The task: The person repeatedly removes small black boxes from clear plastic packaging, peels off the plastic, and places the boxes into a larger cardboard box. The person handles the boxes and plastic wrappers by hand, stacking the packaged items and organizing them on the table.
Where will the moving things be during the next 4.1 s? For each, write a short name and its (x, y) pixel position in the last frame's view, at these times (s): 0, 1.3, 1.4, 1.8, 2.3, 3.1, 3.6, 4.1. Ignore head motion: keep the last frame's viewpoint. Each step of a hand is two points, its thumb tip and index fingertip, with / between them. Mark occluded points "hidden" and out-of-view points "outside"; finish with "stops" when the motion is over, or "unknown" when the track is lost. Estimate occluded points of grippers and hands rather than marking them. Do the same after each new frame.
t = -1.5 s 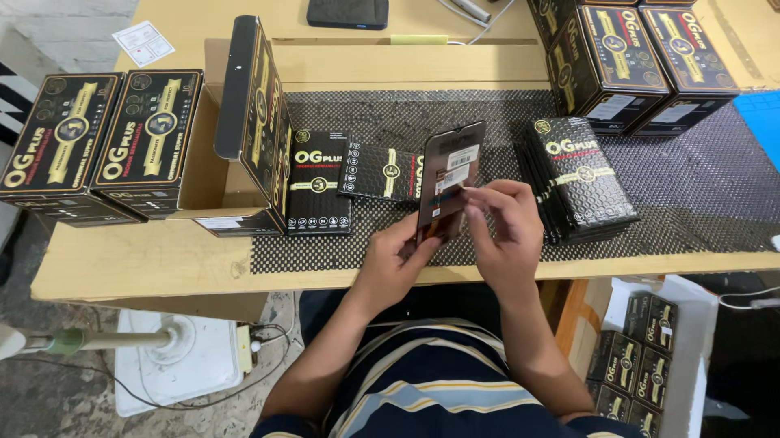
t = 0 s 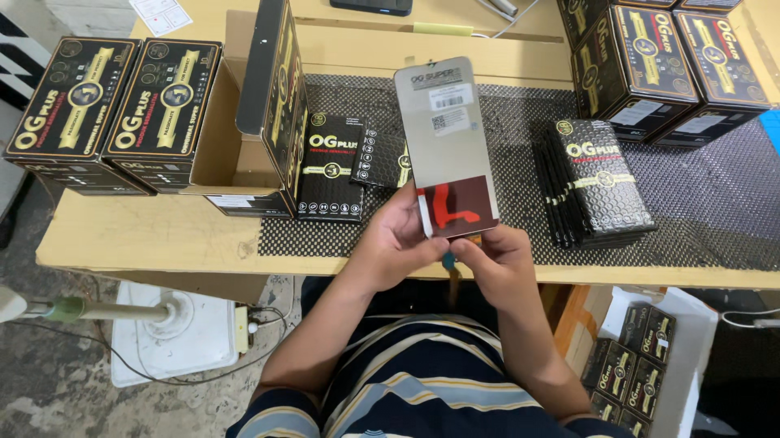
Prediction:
phone display panel with orange flex cable: (446, 148) (429, 101) (427, 95) (420, 88) (417, 92) (404, 112) (460, 188) (445, 181)
left hand: (452, 248)/(447, 181) (426, 174)/(435, 131) (421, 168)/(430, 125) (422, 152)/(425, 115) (418, 153)/(421, 114) (402, 180)/(393, 119) (457, 259)/(438, 183) (449, 248)/(432, 187)
right hand: (454, 248)/(453, 234) (441, 260)/(441, 247) (444, 265)/(443, 247) (473, 292)/(492, 265) (446, 290)/(448, 274) (443, 337)/(435, 333) (468, 162)/(470, 155) (458, 202)/(479, 179)

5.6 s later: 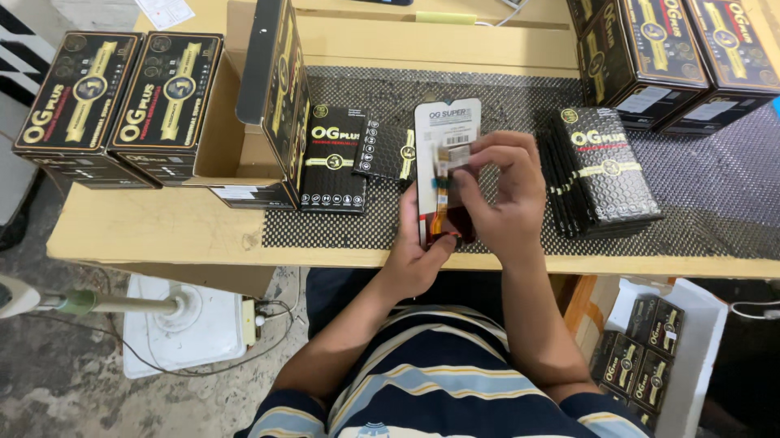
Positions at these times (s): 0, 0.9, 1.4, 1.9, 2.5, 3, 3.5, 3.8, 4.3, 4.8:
phone display panel with orange flex cable: (446, 174) (449, 174) (416, 154) (461, 177) (491, 221) (489, 223) (491, 222) (478, 186) (477, 192) (486, 194)
left hand: (453, 238)/(434, 181) (447, 233)/(434, 178) (400, 188)/(404, 162) (451, 208)/(467, 197) (469, 281)/(493, 242) (483, 281)/(482, 186) (480, 261)/(475, 172) (452, 243)/(416, 140) (498, 283)/(497, 215) (503, 293)/(508, 287)
right hand: (456, 167)/(475, 162) (449, 169)/(493, 132) (417, 257)/(455, 174) (439, 248)/(461, 171) (492, 241)/(548, 146) (495, 283)/(511, 232) (500, 283)/(536, 214) (502, 185)/(524, 138) (476, 177)/(455, 150) (487, 175)/(453, 129)

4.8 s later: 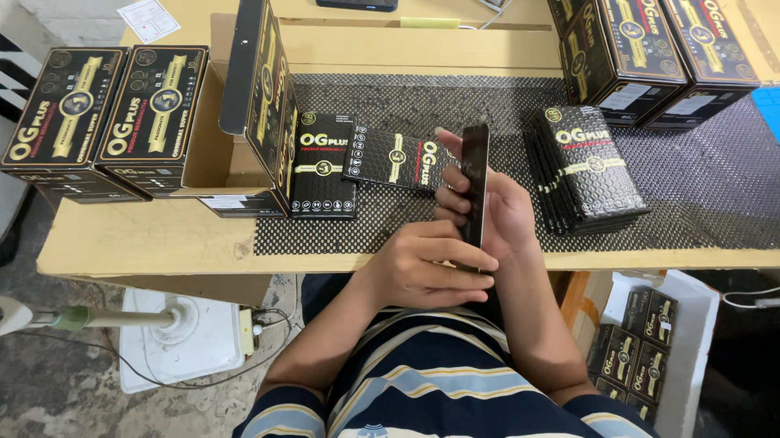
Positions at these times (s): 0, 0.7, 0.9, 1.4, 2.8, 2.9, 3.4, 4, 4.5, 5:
phone display panel with orange flex cable: (473, 195) (477, 213) (492, 209) (484, 169) (459, 170) (460, 165) (491, 159) (484, 172) (458, 150) (450, 150)
clear printed protective film: hidden hidden hidden (484, 169) (481, 233) (471, 233) (454, 251) (435, 262) (460, 234) (453, 222)
left hand: (491, 292)/(496, 286) (483, 266)/(496, 274) (463, 265)/(464, 259) (432, 236)/(433, 210) (404, 234)/(405, 199) (395, 226)/(395, 183) (390, 195)/(383, 152) (382, 200)/(374, 156) (382, 202)/(369, 156) (385, 191)/(373, 145)
right hand: (474, 176)/(440, 132) (475, 221)/(444, 174) (493, 211)/(469, 156) (543, 158)/(538, 105) (570, 222)/(560, 216) (557, 228)/(554, 227) (546, 270)/(547, 266) (533, 294)/(533, 284) (541, 230)/(538, 229) (532, 227)/(529, 226)

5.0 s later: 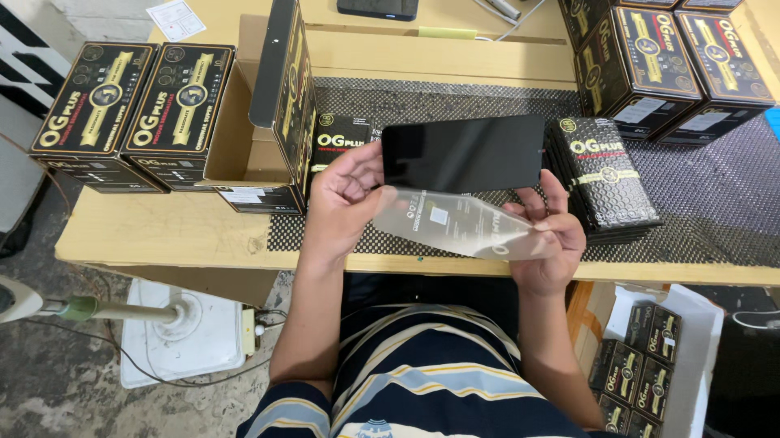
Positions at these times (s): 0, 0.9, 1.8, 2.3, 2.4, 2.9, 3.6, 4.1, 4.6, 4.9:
phone display panel with orange flex cable: (463, 155) (449, 194) (451, 207) (450, 222) (451, 225) (447, 227) (452, 249) (446, 221) (440, 177) (437, 169)
clear printed protective film: (463, 225) (449, 191) (451, 201) (451, 209) (451, 209) (447, 206) (461, 221) (449, 219) (440, 177) (437, 169)
left hand: (397, 192)/(387, 146) (389, 221)/(383, 182) (390, 227)/(388, 188) (385, 215)/(386, 204) (382, 217)/(387, 208) (375, 210)/(383, 205) (394, 229)/(396, 242) (378, 211)/(387, 203) (383, 210)/(388, 193) (375, 209)/(380, 189)
right hand: (541, 233)/(538, 232) (541, 220)/(547, 202) (532, 211)/(530, 213) (534, 208)/(532, 209) (535, 208)/(534, 209) (527, 204)/(527, 205) (549, 174)/(548, 183) (580, 269)/(582, 274) (388, 281)/(386, 206) (513, 187)/(533, 137)

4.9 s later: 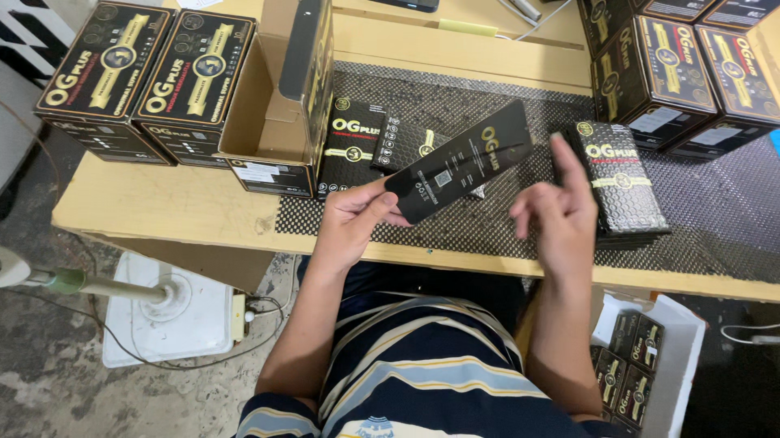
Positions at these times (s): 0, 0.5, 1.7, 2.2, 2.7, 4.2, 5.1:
phone display panel with orange flex cable: (459, 162) (484, 129) (478, 136) (485, 153) (492, 160) (461, 161) (605, 195)
black OG Plus bubble sleeve: (419, 146) (419, 146) (419, 146) (419, 146) (419, 146) (419, 146) (453, 179)
clear printed protective film: (459, 162) (484, 129) (478, 136) (485, 153) (492, 160) hidden (605, 195)
left hand: (392, 198)/(399, 178) (447, 203)/(437, 178) (435, 199)/(433, 177) (448, 215)/(440, 193) (447, 219)/(441, 198) (453, 209)/(463, 165) (461, 219)/(455, 141)
right hand: (535, 185)/(558, 137) (471, 203)/(470, 178) (458, 202)/(468, 173) (492, 183)/(479, 177) (509, 150)/(509, 137) (468, 221)/(476, 177) (596, 220)/(622, 199)

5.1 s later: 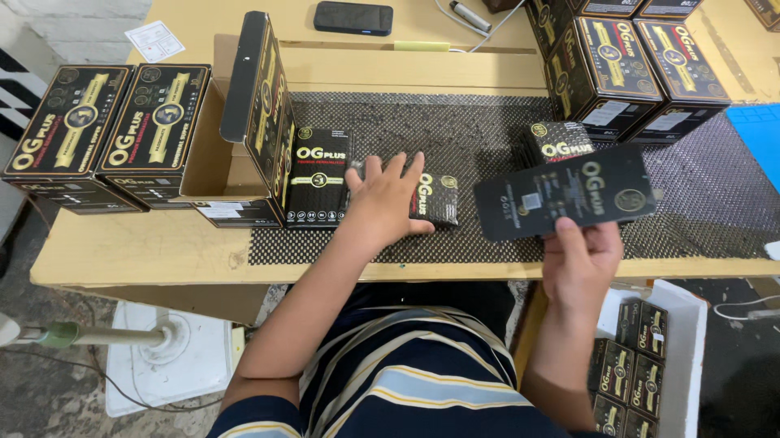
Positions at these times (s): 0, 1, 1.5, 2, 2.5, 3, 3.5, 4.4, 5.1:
phone display panel with orange flex cable: (564, 193) (572, 177) hidden hidden hidden hidden hidden hidden hidden
black OG Plus bubble sleeve: (408, 197) (524, 202) (520, 185) (346, 174) (261, 189) stops
clear printed protective film: (564, 193) (578, 172) hidden hidden hidden hidden hidden hidden hidden
black OG Plus bubble sleeve: (564, 142) (564, 142) (564, 142) (586, 167) (402, 215) (450, 241) (353, 186) (349, 178) (349, 178)
phone display panel with orange flex cable: hidden hidden hidden hidden hidden hidden (557, 212) (428, 169) (433, 172)
left hand: (434, 231)/(420, 157) (519, 265)/(497, 155) (528, 263)/(471, 143) (384, 221)/(368, 178) (399, 260)/(380, 168) (412, 276)/(436, 206) (399, 240)/(385, 163) (424, 222)/(425, 195) (425, 227)/(426, 196)
right hand: (560, 218)/(580, 196) (462, 295)/(525, 206) (510, 251)/(496, 247) (604, 173)/(617, 173) (526, 229)/(512, 236) (486, 245)/(466, 233) (609, 216)/(601, 220) (439, 186)/(444, 172) (432, 185)/(447, 178)

